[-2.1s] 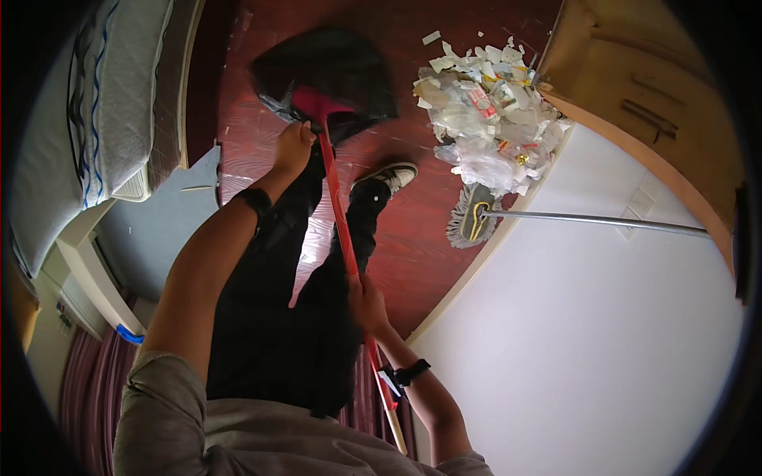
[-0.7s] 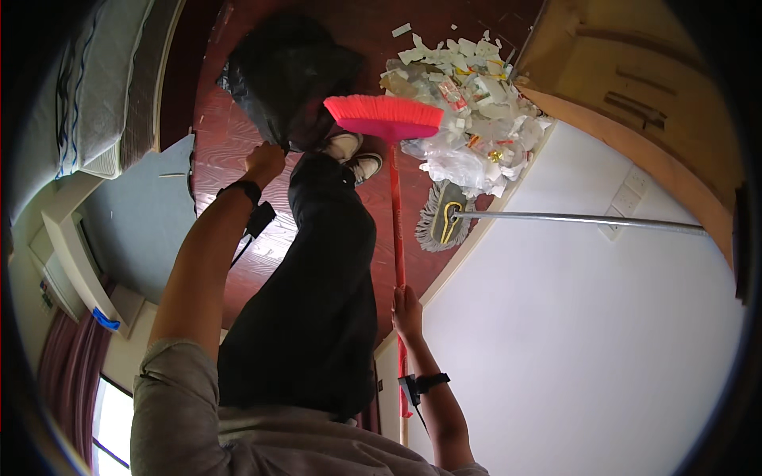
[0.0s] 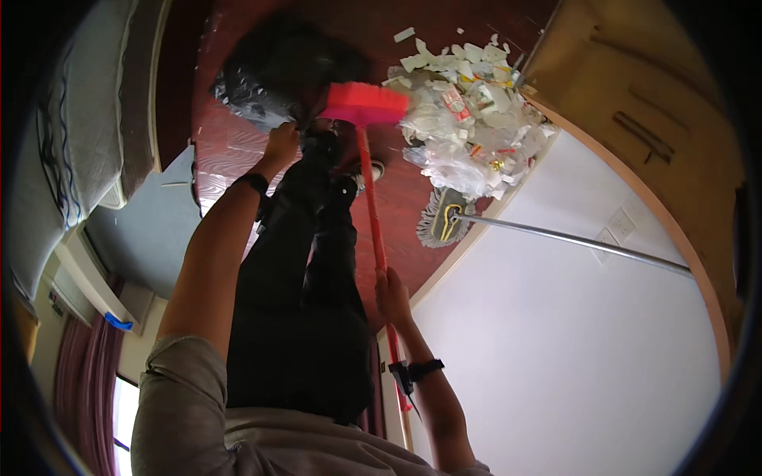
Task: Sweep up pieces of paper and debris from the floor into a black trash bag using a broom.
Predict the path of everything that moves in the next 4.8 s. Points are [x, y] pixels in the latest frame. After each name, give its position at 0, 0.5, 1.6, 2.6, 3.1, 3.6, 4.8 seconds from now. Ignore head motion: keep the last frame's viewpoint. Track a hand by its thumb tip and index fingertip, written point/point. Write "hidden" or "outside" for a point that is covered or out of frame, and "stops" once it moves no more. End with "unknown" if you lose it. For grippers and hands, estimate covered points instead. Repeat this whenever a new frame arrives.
red broom: [376, 226] [372, 184] [429, 161] [472, 173] [474, 113] [457, 234] [476, 263]
black trash bag: [286, 71] [273, 70] [309, 35] [290, 56] [307, 33] [322, 36] [343, 36]
pile of paper scraps and plastic debris: [470, 119] [470, 119] [470, 119] [470, 119] [470, 119] [463, 142] [461, 135]
left hand: [296, 131]/[295, 130] [299, 109]/[292, 111] [338, 66]/[326, 68] [266, 151]/[271, 137] [320, 75]/[315, 74] [342, 74]/[333, 71] [357, 76]/[347, 67]
right hand: [383, 272]/[379, 277] [378, 214]/[375, 221] [430, 192]/[433, 192] [487, 246]/[481, 244] [474, 136]/[481, 127] [457, 285]/[460, 276] [466, 283]/[462, 277]

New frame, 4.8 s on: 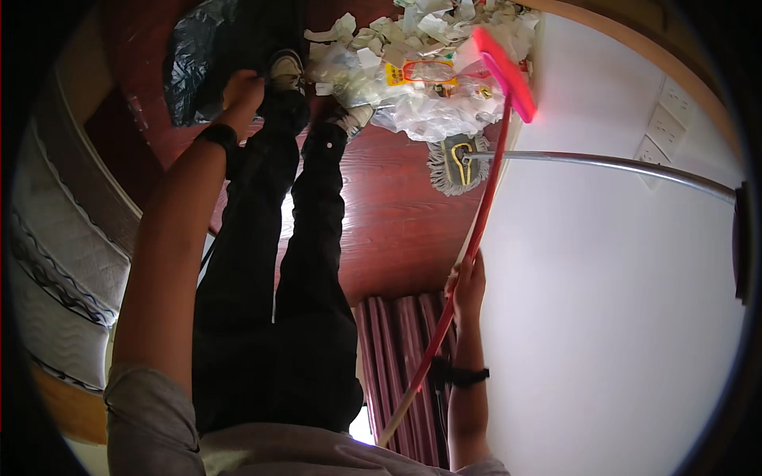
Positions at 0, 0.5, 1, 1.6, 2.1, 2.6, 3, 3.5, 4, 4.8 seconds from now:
red broom: [479, 226] [467, 228] [456, 234] [453, 227] [380, 219] [486, 174] [380, 213] [438, 106] [424, 158] [472, 213]
black trash bag: [224, 54] [226, 50] [227, 54] [222, 65] [216, 71] [216, 77] [203, 87] [203, 83] [203, 87] [218, 83]
pile of paper scraps and plastic debris: [417, 71] [422, 67] [406, 72] [384, 67] [356, 44] [366, 56] [319, 57] [333, 59] [319, 74] [347, 73]
left hand: [263, 77]/[251, 74] [251, 84]/[246, 82] [257, 87]/[250, 85] [249, 96]/[241, 95] [257, 97]/[252, 98] [259, 99]/[256, 98] [261, 99]/[261, 98] [254, 105]/[253, 105] [249, 111]/[248, 111] [262, 123]/[257, 121]
right hand: [469, 257]/[465, 248] [449, 278]/[442, 271] [452, 274]/[446, 268] [440, 252]/[454, 239] [393, 319]/[406, 288] [473, 183]/[493, 166] [405, 297]/[408, 259] [449, 172]/[454, 134] [440, 230]/[445, 200] [470, 277]/[480, 251]

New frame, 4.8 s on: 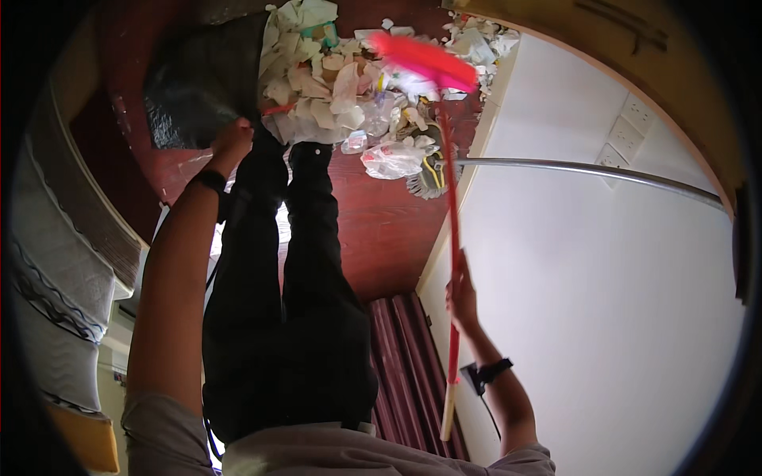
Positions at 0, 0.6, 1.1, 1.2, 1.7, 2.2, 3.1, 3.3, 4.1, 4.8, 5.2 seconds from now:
red broom: [454, 214] [337, 232] [415, 230] [439, 237] [431, 233] [447, 248] [337, 244] [353, 246] [338, 231] [367, 249] [293, 243]
black trash bag: [208, 86] [211, 84] [201, 77] [206, 74] [206, 80] [195, 83] [202, 74] [199, 76] [205, 81] [206, 88] [185, 110]
pile of paper scraps and plastic debris: [339, 83] [343, 89] [328, 87] [328, 88] [328, 88] [328, 88] [338, 73] [348, 70] [320, 73] [312, 84] [307, 91]
left hand: [250, 129]/[245, 126] [263, 120]/[265, 121] [239, 123]/[235, 121] [247, 119]/[243, 116] [243, 120]/[238, 117] [227, 116]/[220, 113] [231, 106]/[225, 103] [221, 113]/[217, 110] [232, 113]/[230, 113] [241, 122]/[239, 121] [233, 119]/[236, 117]
right hand: [455, 270]/[462, 247] [368, 309]/[380, 266] [423, 320]/[433, 287] [438, 298]/[446, 275] [421, 239]/[433, 229] [439, 273]/[448, 256] [325, 310]/[340, 290] [341, 301]/[357, 283] [336, 299]/[351, 275] [352, 296]/[373, 273] [321, 317]/[324, 284]

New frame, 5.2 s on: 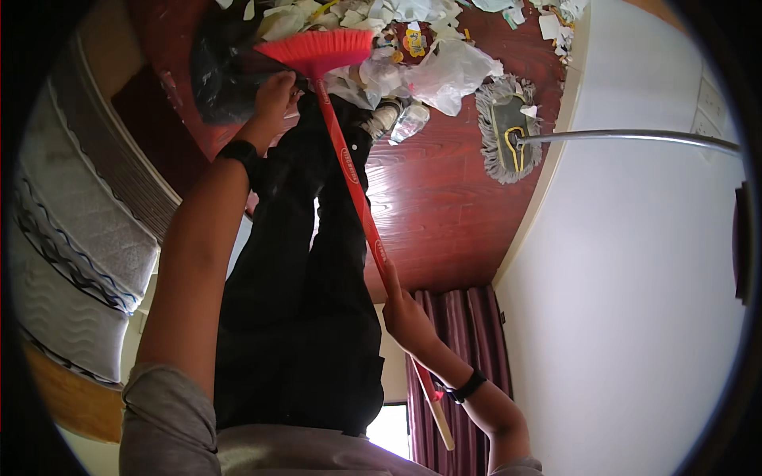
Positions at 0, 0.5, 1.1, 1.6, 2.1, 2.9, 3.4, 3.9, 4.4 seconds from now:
red broom: [363, 212] [391, 207] [424, 212] [438, 237] [431, 216] [365, 208] [411, 221] [562, 159] [517, 167]
black trash bag: [236, 69] [229, 74] [243, 64] [251, 67] [251, 66] [248, 67] [240, 65] [254, 59] [247, 60]
pile of paper scraps and plastic debris: [375, 48] [370, 27] [380, 23] [378, 45] [370, 35] [362, 27] [364, 14] [385, 4] [370, 5]
left hand: [292, 75]/[295, 75] [279, 89]/[283, 88] [284, 88]/[280, 89] [305, 88]/[301, 89] [298, 89]/[302, 89] [298, 83]/[303, 83] [279, 92]/[284, 93] [300, 85]/[303, 85] [291, 90]/[292, 92]
right hand: [392, 304]/[398, 263] [431, 301]/[434, 261] [434, 332]/[449, 297] [426, 308]/[439, 275] [433, 333]/[443, 292] [396, 308]/[403, 267] [431, 336]/[442, 298] [555, 159]/[562, 145] [512, 244]/[529, 213]

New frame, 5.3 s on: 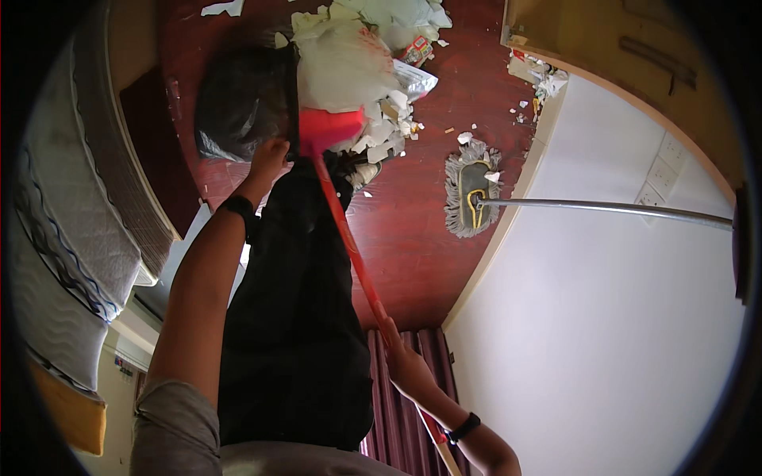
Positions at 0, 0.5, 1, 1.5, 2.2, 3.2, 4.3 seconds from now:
red broom: [357, 262] [474, 187] [406, 238] [358, 261] [333, 75] outside [482, 195]
black trash bag: [246, 101] [246, 102] [239, 104] [250, 102] [235, 111] [231, 118] [239, 105]
pile of paper scraps and plastic debris: [357, 74] [360, 73] [341, 84] [357, 80] [328, 70] [328, 70] [377, 86]
left hand: [286, 142]/[289, 146] [290, 126]/[291, 127] [281, 125]/[282, 125] [297, 143]/[294, 140] [286, 156]/[286, 156] [290, 163]/[291, 161] [295, 146]/[291, 143]
right hand: [387, 353]/[394, 315] [463, 259]/[484, 229] [407, 315]/[422, 280] [385, 341]/[387, 301] [348, 122]/[348, 67] [450, 77]/[454, 31] [497, 293]/[497, 278]

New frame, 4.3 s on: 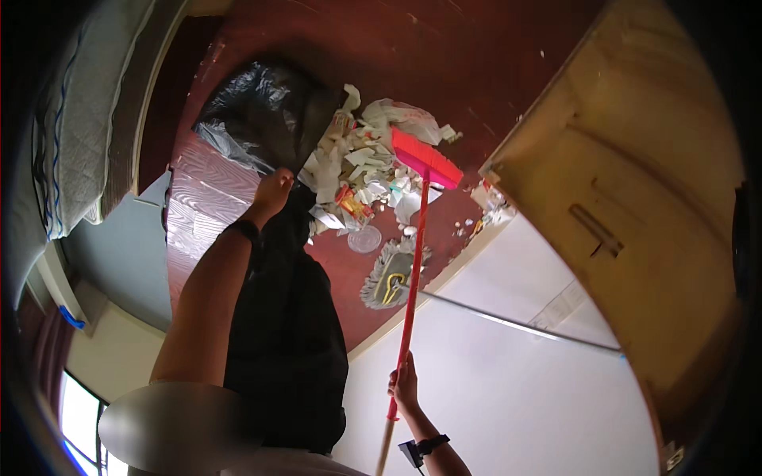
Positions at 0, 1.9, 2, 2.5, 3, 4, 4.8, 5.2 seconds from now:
red broom: [414, 286] [290, 293] [286, 291] [321, 335] [330, 311] [326, 314] [386, 327] [299, 308]
black trash bag: [268, 117] [259, 136] [257, 133] [256, 130] [256, 135] [264, 131] stops
pile of paper scraps and plastic debris: [371, 164] [343, 186] [342, 183] [340, 173] [342, 178] [348, 163] [361, 166] [342, 168]
left hand: [290, 181]/[288, 176] [278, 178]/[280, 179] [277, 175]/[277, 177] [270, 189]/[267, 176] [274, 179]/[272, 166] [285, 160]/[282, 155] [279, 163]/[277, 162] [269, 170]/[276, 159]
right hand: [403, 359]/[404, 349] [311, 390]/[321, 370] [307, 389]/[317, 369] [295, 435]/[307, 424] [294, 382]/[307, 373] [283, 374]/[293, 366] [353, 352]/[373, 347] [273, 380]/[292, 364]

